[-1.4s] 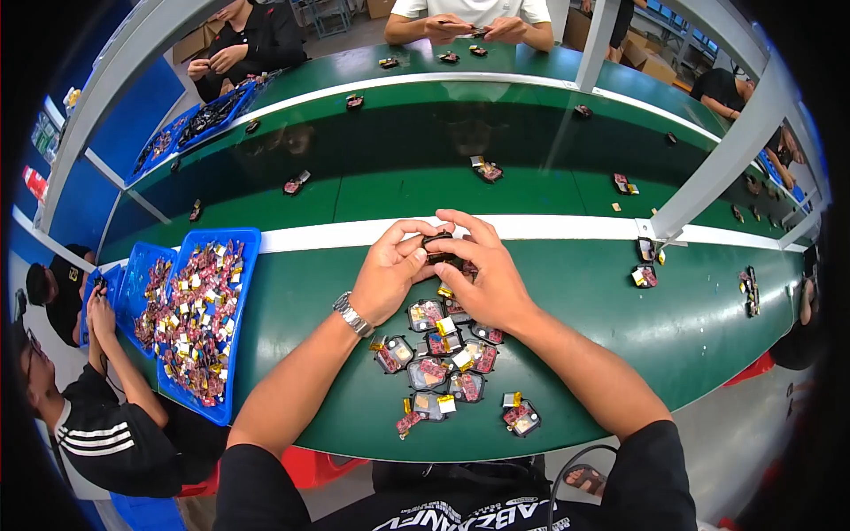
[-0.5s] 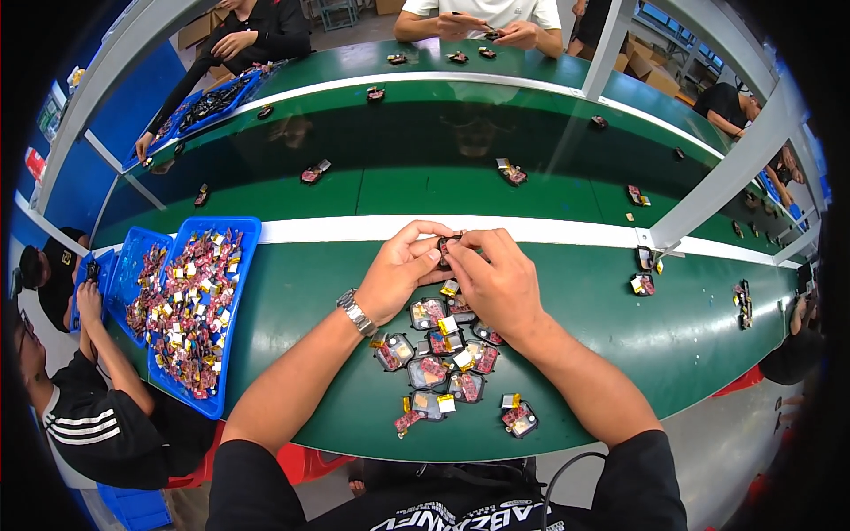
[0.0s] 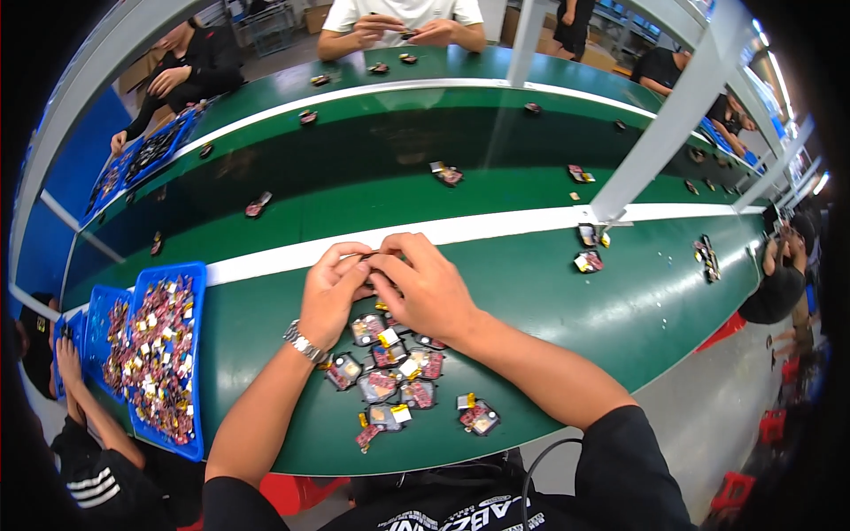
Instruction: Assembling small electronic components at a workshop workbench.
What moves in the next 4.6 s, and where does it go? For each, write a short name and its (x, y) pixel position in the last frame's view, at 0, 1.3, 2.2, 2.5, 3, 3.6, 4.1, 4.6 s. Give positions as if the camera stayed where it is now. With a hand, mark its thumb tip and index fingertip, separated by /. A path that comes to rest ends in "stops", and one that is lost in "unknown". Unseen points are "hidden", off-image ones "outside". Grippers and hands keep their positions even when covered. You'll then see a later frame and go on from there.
black casing with red circuit board and battery: (371, 267) (597, 172) stops
black casing with red circuit board and battery: (449, 175) (416, 202) (358, 259) (361, 260) (362, 262) (373, 263) stops
left hand: (364, 263)/(367, 249) (355, 245)/(371, 243) (368, 265)/(374, 237) (368, 269)/(375, 241) (371, 274)/(376, 239) (362, 270)/(371, 250) (358, 264)/(368, 249) (358, 262)/(363, 245)
right hand: (381, 278)/(381, 265) (437, 220)/(433, 175) (392, 261)/(385, 250) (389, 264)/(391, 255) (384, 270)/(384, 265) (377, 277)/(379, 269) (373, 280)/(368, 266) (376, 280)/(365, 264)

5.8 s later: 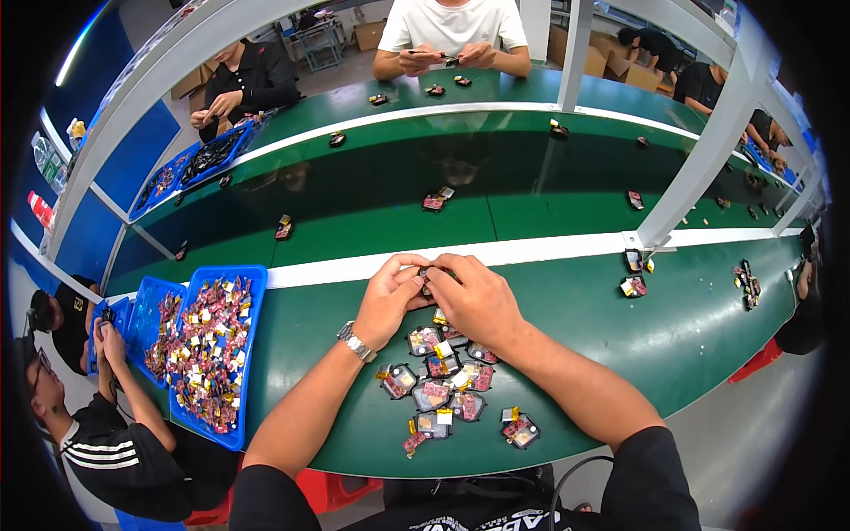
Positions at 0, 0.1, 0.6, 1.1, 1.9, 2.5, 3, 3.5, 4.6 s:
black casing with red circuit board and battery: (429, 280) (426, 278) (426, 278) (434, 283) (528, 236) (601, 199) stops
black casing with red circuit board and battery: (434, 202) (434, 202) (434, 202) (434, 202) (470, 198) (402, 276) (406, 280) (415, 275) (421, 280)
right hand: (438, 288)/(437, 274) (437, 289)/(436, 276) (436, 287)/(437, 275) (436, 283)/(437, 271) (492, 204)/(470, 188) (442, 281)/(438, 248) (447, 290)/(436, 276) (441, 281)/(441, 276) (431, 291)/(420, 282)

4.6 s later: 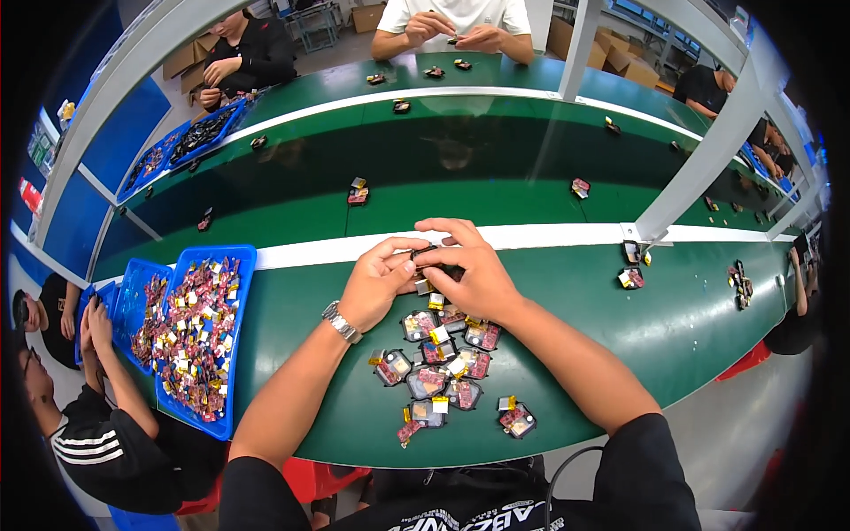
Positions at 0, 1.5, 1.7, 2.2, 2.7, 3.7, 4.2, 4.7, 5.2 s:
black casing with red circuit board and battery: (428, 260) (426, 257) (424, 258) (420, 258) (514, 200) (572, 195) stops
black casing with red circuit board and battery: (357, 194) (357, 194) (357, 194) (357, 194) (357, 194) (446, 245) (396, 258) (455, 249) (447, 264)
left hand: (413, 260)/(425, 243) (419, 258)/(430, 240) (423, 259)/(430, 243) (422, 256)/(427, 247) (416, 255)/(419, 235) (401, 242)/(426, 248) (377, 251)/(384, 236) (430, 261)/(438, 239) (427, 267)/(437, 246)
right hand: (430, 273)/(419, 264) (444, 264)/(436, 251) (440, 267)/(434, 256) (436, 257)/(434, 248) (523, 195)/(524, 187) (444, 270)/(448, 226) (409, 277)/(397, 254) (451, 278)/(446, 264) (443, 286)/(442, 277)

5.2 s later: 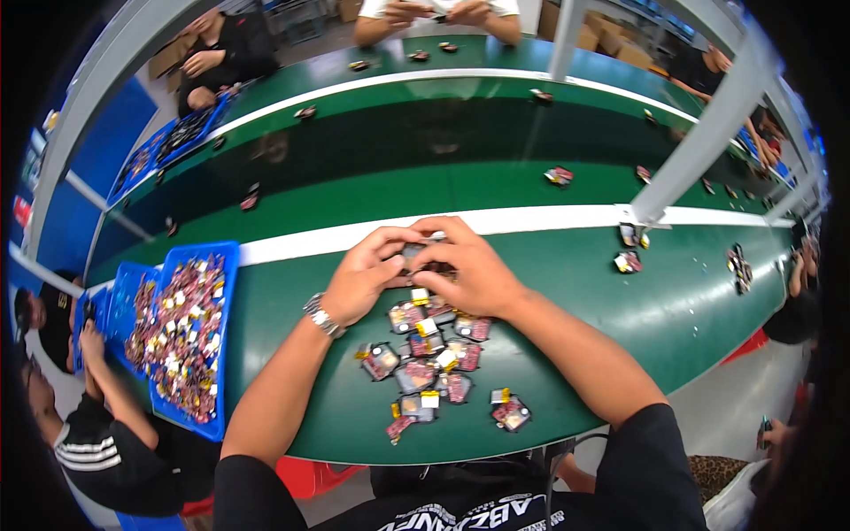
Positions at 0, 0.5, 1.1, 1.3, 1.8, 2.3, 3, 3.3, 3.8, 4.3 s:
left hand: (403, 259)/(414, 236) (401, 270)/(409, 237) (404, 265)/(408, 236) (403, 269)/(408, 237) (398, 266)/(405, 248) (398, 262)/(397, 254) (392, 254)/(402, 238) (391, 255)/(401, 239) (390, 256)/(396, 240) (384, 256)/(390, 240)
right hand: (422, 278)/(419, 268) (415, 267)/(417, 259) (416, 274)/(414, 266) (417, 268)/(416, 262) (415, 274)/(412, 266) (414, 268)/(409, 262) (409, 266)/(405, 259) (409, 266)/(405, 258) (406, 270)/(398, 255) (404, 270)/(395, 255)

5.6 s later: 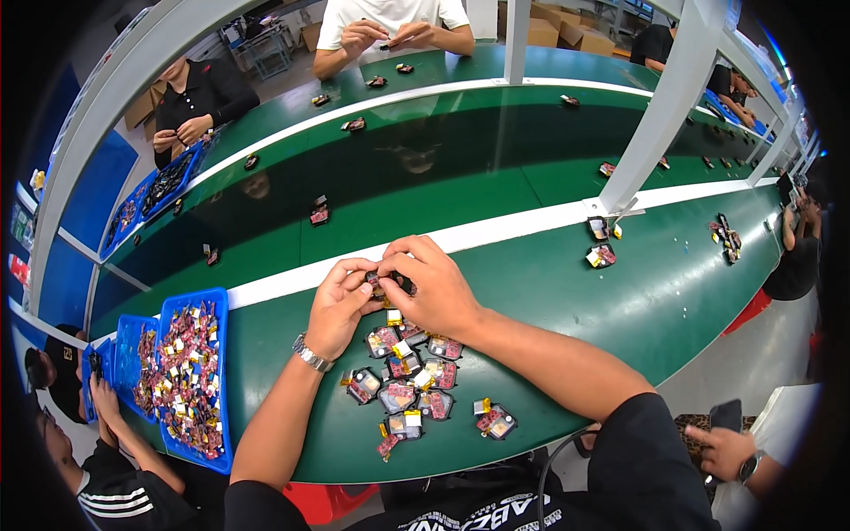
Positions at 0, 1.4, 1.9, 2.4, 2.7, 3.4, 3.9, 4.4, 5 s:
black casing with red circuit board and battery: (385, 281) (468, 189) (522, 178) (560, 160) stops
black casing with red circuit board and battery: (319, 214) (319, 214) (319, 214) (360, 201) (361, 238) (371, 293) (364, 285) stops
left hand: (369, 283)/(371, 266) (368, 281)/(370, 264) (369, 283)/(372, 269) (368, 275)/(375, 267) (351, 259)/(366, 265) (370, 278)/(382, 265) (369, 276)/(381, 257) (375, 291)/(377, 262) (369, 282)/(377, 265)
right hand: (387, 282)/(387, 272) (468, 184)/(474, 179) (524, 175)/(531, 166) (358, 210)/(382, 188) (387, 240)/(388, 203) (398, 301)/(386, 283) (393, 298)/(393, 287) (391, 288)/(389, 279) (387, 292)/(384, 285)

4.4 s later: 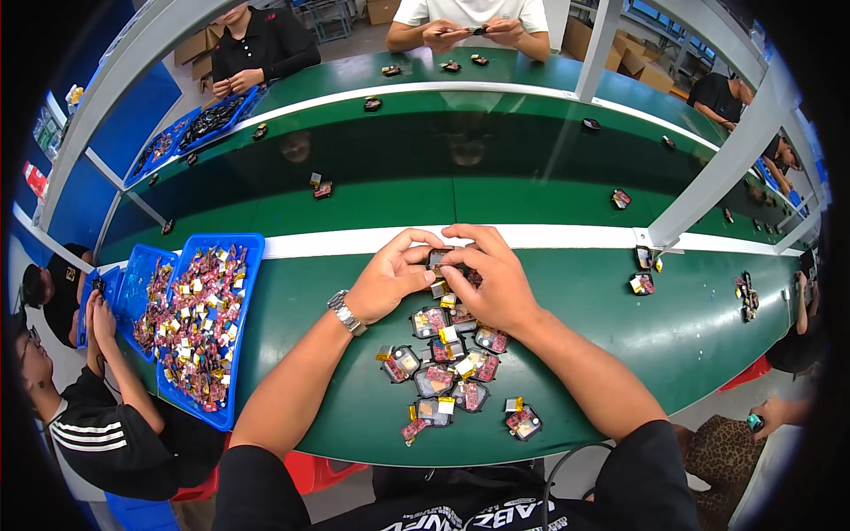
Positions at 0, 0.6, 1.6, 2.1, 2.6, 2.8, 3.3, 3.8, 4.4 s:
left hand: (432, 271)/(440, 243) (428, 261)/(437, 245) (423, 262)/(431, 248) stops
right hand: (450, 271)/(449, 262) (445, 275)/(443, 267) (443, 275)/(433, 263) (442, 280)/(432, 263) (444, 277)/(432, 263) (443, 280)/(431, 265) (444, 278)/(432, 263) (440, 278)/(429, 262) (446, 277)/(438, 258)

